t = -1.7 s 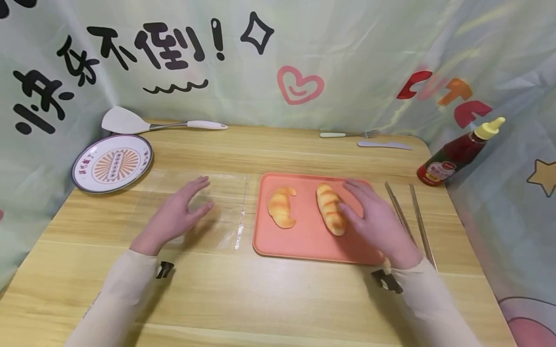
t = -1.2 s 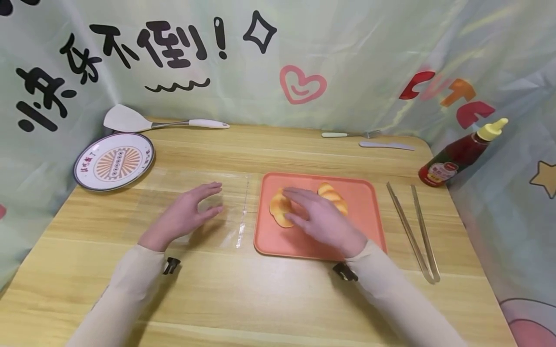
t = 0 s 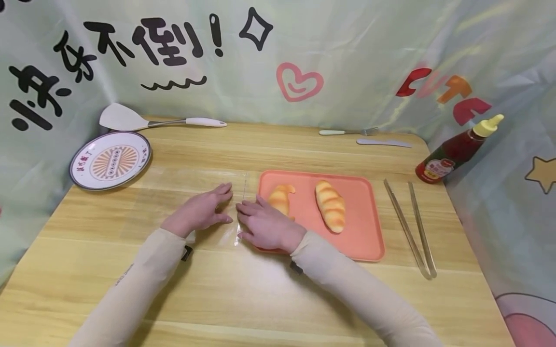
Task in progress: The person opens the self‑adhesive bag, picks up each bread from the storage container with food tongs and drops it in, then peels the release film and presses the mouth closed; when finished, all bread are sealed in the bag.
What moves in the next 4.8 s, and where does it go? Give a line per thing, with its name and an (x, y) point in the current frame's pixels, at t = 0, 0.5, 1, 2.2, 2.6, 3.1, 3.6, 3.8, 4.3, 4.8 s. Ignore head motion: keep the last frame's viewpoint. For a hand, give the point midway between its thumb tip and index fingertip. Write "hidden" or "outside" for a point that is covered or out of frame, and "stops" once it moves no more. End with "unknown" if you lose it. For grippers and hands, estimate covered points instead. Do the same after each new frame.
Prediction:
left hand: (235, 207) (233, 203) (230, 199) (219, 188) (216, 187) (212, 183) (206, 181) (208, 182) stops
right hand: (241, 225) (243, 227) (243, 227) (241, 228) (242, 228) (245, 226) (247, 225) (248, 225) (251, 215) (268, 199)

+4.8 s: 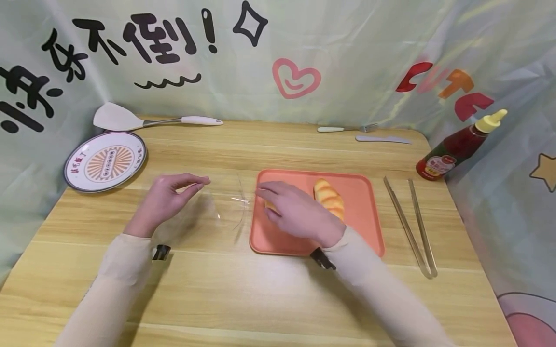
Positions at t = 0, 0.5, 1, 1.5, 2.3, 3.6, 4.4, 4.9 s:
metal food tongs: (413, 227) (413, 227) (413, 227) (413, 227) (412, 226) (397, 218) (386, 234) (383, 237)
right hand: (265, 200) (317, 190) (375, 190) (422, 209) (424, 238) (421, 235) (408, 250) (403, 255)

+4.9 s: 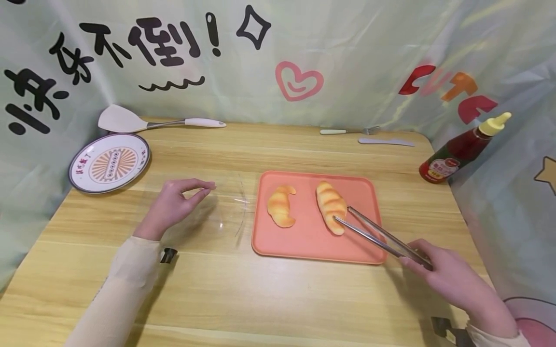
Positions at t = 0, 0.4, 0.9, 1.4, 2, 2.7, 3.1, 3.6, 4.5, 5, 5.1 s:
metal food tongs: (386, 240) (385, 240) (386, 236) (388, 228) (379, 217) (355, 211) (338, 210) (321, 209) (301, 202) (291, 199) (289, 200)
long striped bread roll: (331, 208) (331, 208) (332, 207) (332, 203) (322, 198) (296, 203) (277, 208) (262, 211) (246, 209) (238, 209) (236, 210)
right hand: (406, 258) (405, 257) (409, 252) (412, 242) (407, 228) (383, 220) (366, 216) (349, 210) (329, 204) (319, 200) (318, 199)

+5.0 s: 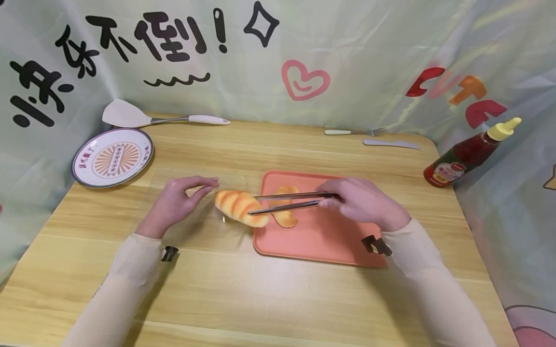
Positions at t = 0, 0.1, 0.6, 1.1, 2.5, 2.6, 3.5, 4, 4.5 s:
metal food tongs: (295, 200) (293, 201) (286, 200) (277, 199) (260, 197) (260, 194) (257, 198) (267, 198) (286, 200)
long striped bread roll: (241, 208) (239, 208) (233, 209) (228, 209) (218, 205) (219, 201) (218, 216) stops
right hand: (323, 201) (321, 200) (313, 201) (304, 200) (289, 198) (288, 198) (285, 201) (297, 202) (314, 204)

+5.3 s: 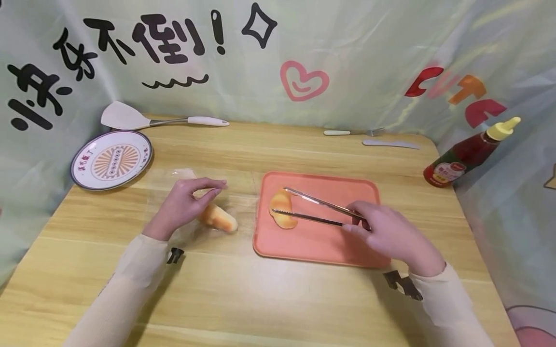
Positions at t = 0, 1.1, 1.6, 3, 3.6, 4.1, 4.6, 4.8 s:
metal food tongs: (323, 211) (324, 232) (321, 233) (326, 223) (309, 219) (300, 214) (291, 212) (287, 212)
small croissant: (281, 208) (281, 208) (282, 208) (276, 206) (259, 208) (249, 206) (240, 205) (238, 205)
right hand: (351, 225) (347, 253) (345, 254) (354, 236) (337, 223) (327, 219) (318, 214) (315, 214)

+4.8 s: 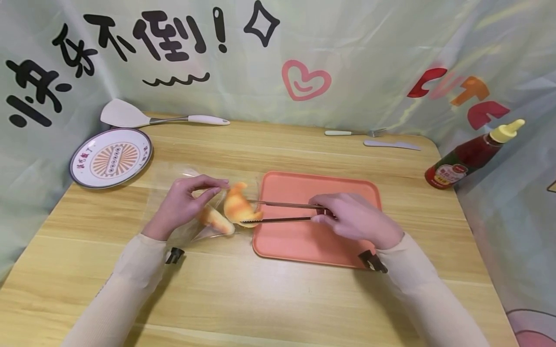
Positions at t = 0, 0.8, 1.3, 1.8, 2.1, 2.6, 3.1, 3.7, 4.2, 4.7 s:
metal food tongs: (288, 212) (275, 208) (265, 203) (258, 201) (252, 199) (246, 198) (242, 198) (238, 198) (242, 198) (257, 196)
small croissant: (238, 205) (229, 206) (224, 205) (218, 201) (213, 196) (207, 190) (203, 189) (200, 189) (204, 196) (208, 203)
right hand: (316, 215) (303, 208) (296, 205) (288, 205) (281, 203) (276, 203) (271, 203) (266, 200) (273, 203) (286, 202)

